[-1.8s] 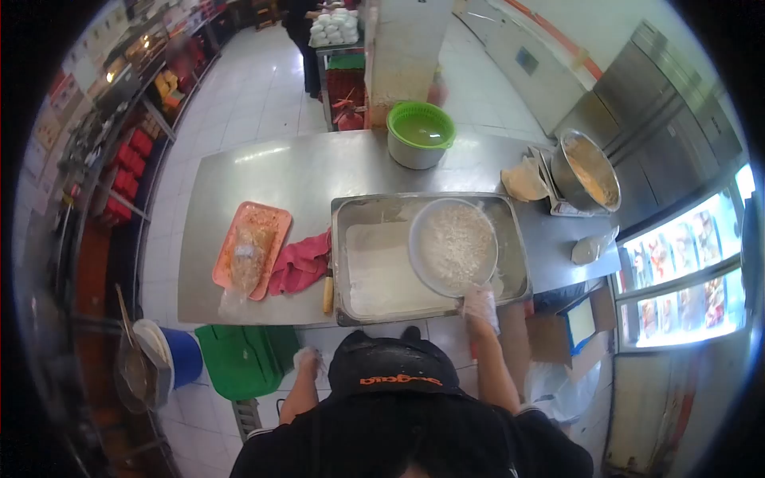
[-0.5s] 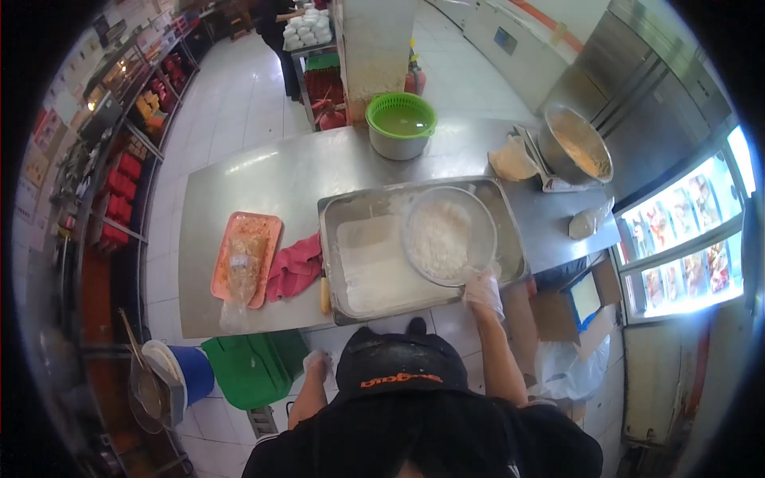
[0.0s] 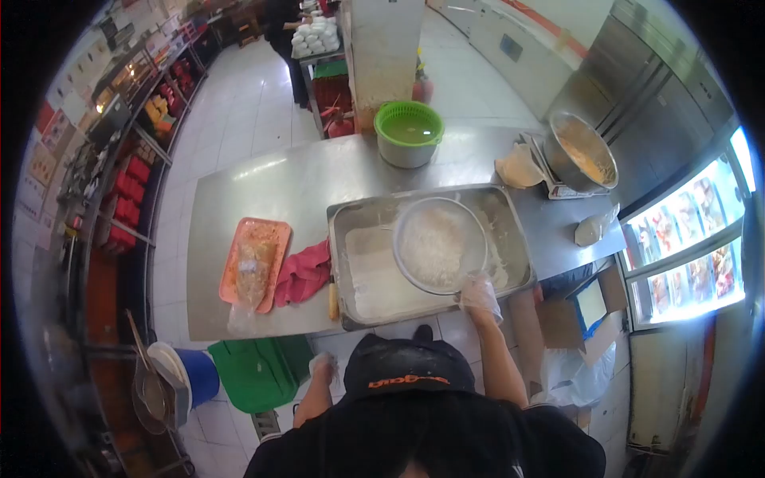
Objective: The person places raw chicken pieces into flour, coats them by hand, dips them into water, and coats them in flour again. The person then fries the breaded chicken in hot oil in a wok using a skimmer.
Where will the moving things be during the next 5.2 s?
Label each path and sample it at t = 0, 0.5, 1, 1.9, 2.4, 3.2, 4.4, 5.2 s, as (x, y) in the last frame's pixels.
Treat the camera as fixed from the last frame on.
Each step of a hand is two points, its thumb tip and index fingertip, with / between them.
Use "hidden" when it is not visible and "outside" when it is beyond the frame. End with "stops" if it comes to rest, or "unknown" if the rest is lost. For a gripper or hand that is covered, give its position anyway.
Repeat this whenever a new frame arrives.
round sieve with red handle: (440, 245) (443, 243) (449, 244) (452, 248) (440, 246) (436, 241) (463, 228) (456, 241)
right hand: (462, 281)/(462, 291) (468, 284)/(472, 286) (463, 287)/(465, 288) (480, 288)/(484, 284) (468, 285)/(470, 285) (464, 280)/(462, 284) (473, 268)/(475, 272) (475, 282)/(477, 286)

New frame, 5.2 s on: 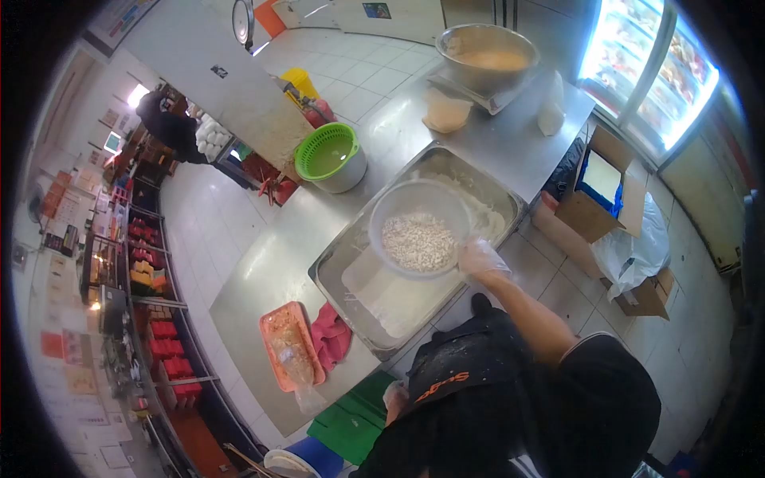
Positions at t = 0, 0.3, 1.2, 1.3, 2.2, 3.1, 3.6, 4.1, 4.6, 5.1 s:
round sieve with red handle: (421, 228) (424, 223) (433, 210) (414, 234) (408, 228) (418, 222) (391, 267) (382, 251) (325, 391) outside
left hand: (402, 382)/(402, 383) (405, 382)/(404, 383) (405, 381)/(405, 386) (405, 380)/(403, 383) (402, 386)/(401, 385) (406, 394)/(404, 395) (412, 405)/(417, 404) (454, 432)/(457, 429) (452, 477)/(452, 474) outside
right hand: (462, 252)/(468, 252) (460, 250)/(467, 249) (463, 248)/(464, 251) (461, 251)/(462, 250) (448, 253)/(458, 246) (451, 257)/(456, 258) (437, 273)/(443, 261) (427, 264)/(433, 259) (365, 403)/(373, 395) outside

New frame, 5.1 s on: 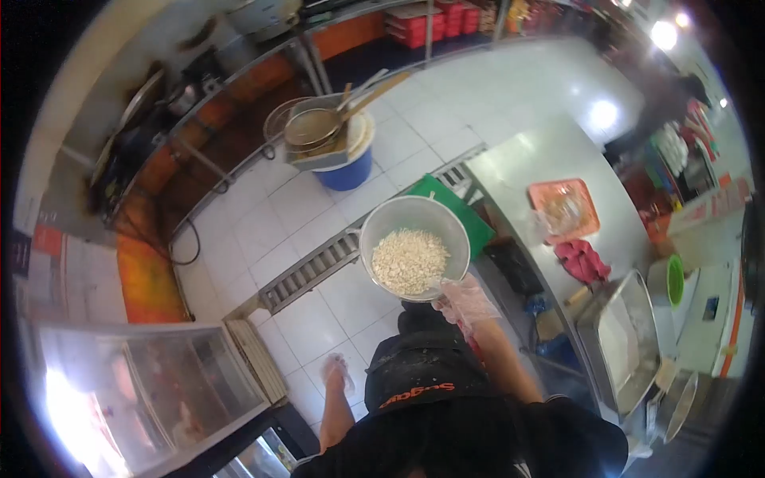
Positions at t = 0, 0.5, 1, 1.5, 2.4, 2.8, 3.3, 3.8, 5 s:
round sieve with red handle: (414, 247) (383, 255) (456, 251) (477, 276) (561, 310) (516, 316) (517, 308) (539, 275) hidden
left hand: (332, 355)/(337, 356) (363, 392)/(359, 395) (325, 339)/(330, 341) (355, 365)/(354, 365) (447, 306)/(448, 311) (455, 353)/(451, 350) (426, 363)/(426, 364) (431, 344)/(430, 346) (555, 219)/(551, 199)
right hand: (438, 282)/(436, 278) (402, 279)/(402, 287) (452, 273)/(452, 269) (468, 299)/(469, 300) (553, 341)/(553, 342) (510, 335)/(506, 339) (517, 322)/(520, 325) (514, 312)/(517, 312) (584, 273)/(577, 274)

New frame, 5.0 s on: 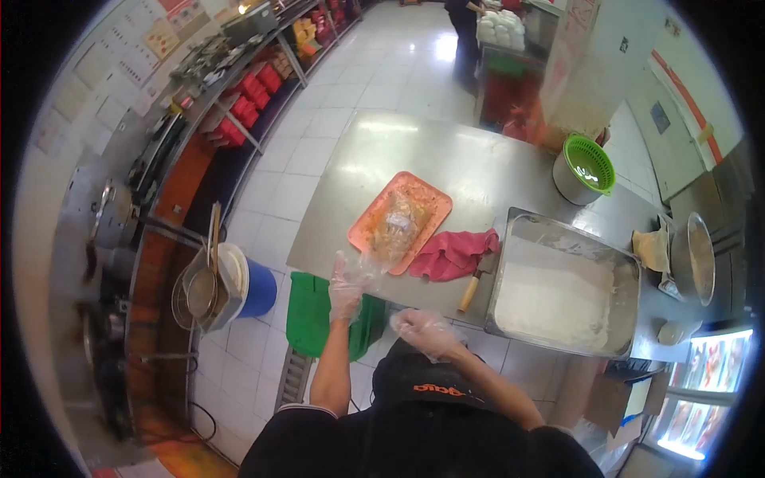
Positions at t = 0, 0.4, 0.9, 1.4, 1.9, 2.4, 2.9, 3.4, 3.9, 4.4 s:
clear plastic chicken bag: (392, 229) (397, 222) (409, 225) (410, 233) (408, 230) (405, 228) (404, 223) stops
left hand: (361, 273)/(346, 257) (372, 230)/(377, 225) (399, 244)/(398, 243) (393, 269)/(387, 276) (380, 248)/(388, 258) (372, 244)/(389, 249) (378, 237)/(400, 238) (370, 241)/(395, 238) (369, 246)/(391, 234) (373, 225)/(389, 220)
right hand: (404, 322)/(404, 322) (396, 259)/(408, 242) (406, 246)/(402, 233) (400, 254)/(411, 245) (401, 243)/(408, 220) (393, 244)/(395, 246) (400, 243)/(403, 244) (395, 248)/(398, 245) (368, 251)/(374, 243) (390, 233)/(385, 234)

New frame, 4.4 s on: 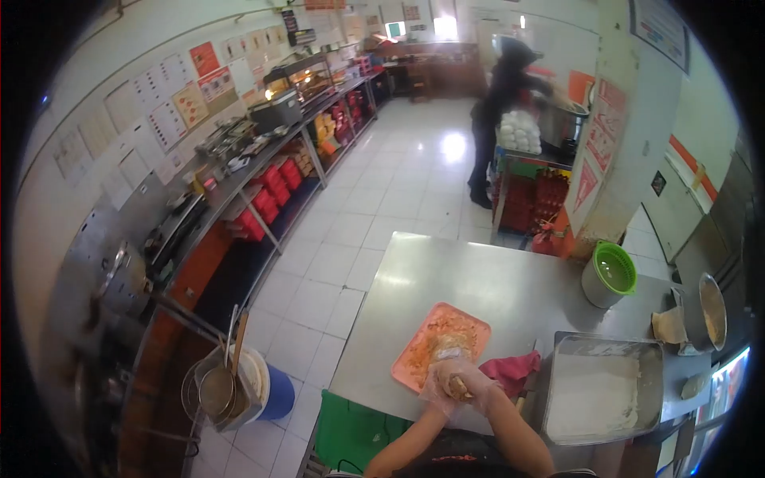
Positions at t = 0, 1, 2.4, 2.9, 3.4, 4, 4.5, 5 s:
clear plastic chicken bag: (448, 355) (460, 356) (459, 354) (455, 352) (456, 343) (457, 349) (459, 368) (459, 368)
handful of raw chicken pieces: (458, 386) (502, 406) (581, 391) stops
left hand: (436, 366)/(451, 361) (438, 365)/(453, 361) (454, 388)/(451, 373) (453, 383)/(443, 389) (459, 397)/(455, 402) (452, 359)/(457, 353) (450, 359)/(461, 356) (440, 342)/(452, 342)
right hand: (448, 370)/(442, 369) (550, 362)/(532, 355) (499, 379)/(493, 377) (460, 377)/(452, 370) (449, 372)/(449, 351) (445, 370)/(443, 357) (451, 371)/(450, 362) (473, 364)/(461, 363)

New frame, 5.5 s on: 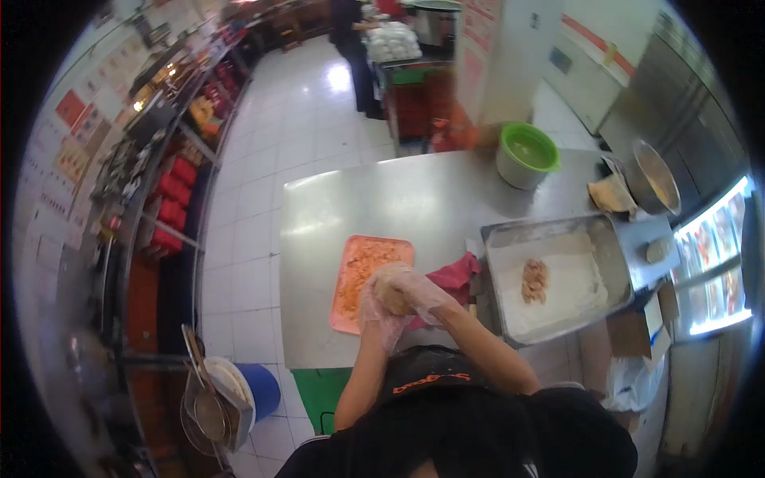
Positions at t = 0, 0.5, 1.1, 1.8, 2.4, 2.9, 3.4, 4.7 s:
clear plastic chicken bag: (390, 295) (391, 295) (375, 286) (374, 286) (386, 278) (376, 260) (400, 259) (445, 238)
handful of raw chicken pieces: (394, 298) (380, 292) (384, 276) (469, 336) (537, 277) (530, 276) stops
left hand: (381, 278)/(394, 269) (379, 282)/(393, 273) (367, 275)/(385, 265) (378, 290)/(382, 279) (379, 280)/(385, 282) (346, 255)/(358, 265) (403, 247)/(409, 256) (531, 249)/(525, 252)
right hand: (393, 281)/(385, 283) (382, 294)/(387, 281) (364, 280)/(372, 269) (476, 268)/(455, 257) (558, 265)/(561, 257) (572, 265)/(575, 259) (598, 280)/(577, 268) (589, 248)/(600, 241)

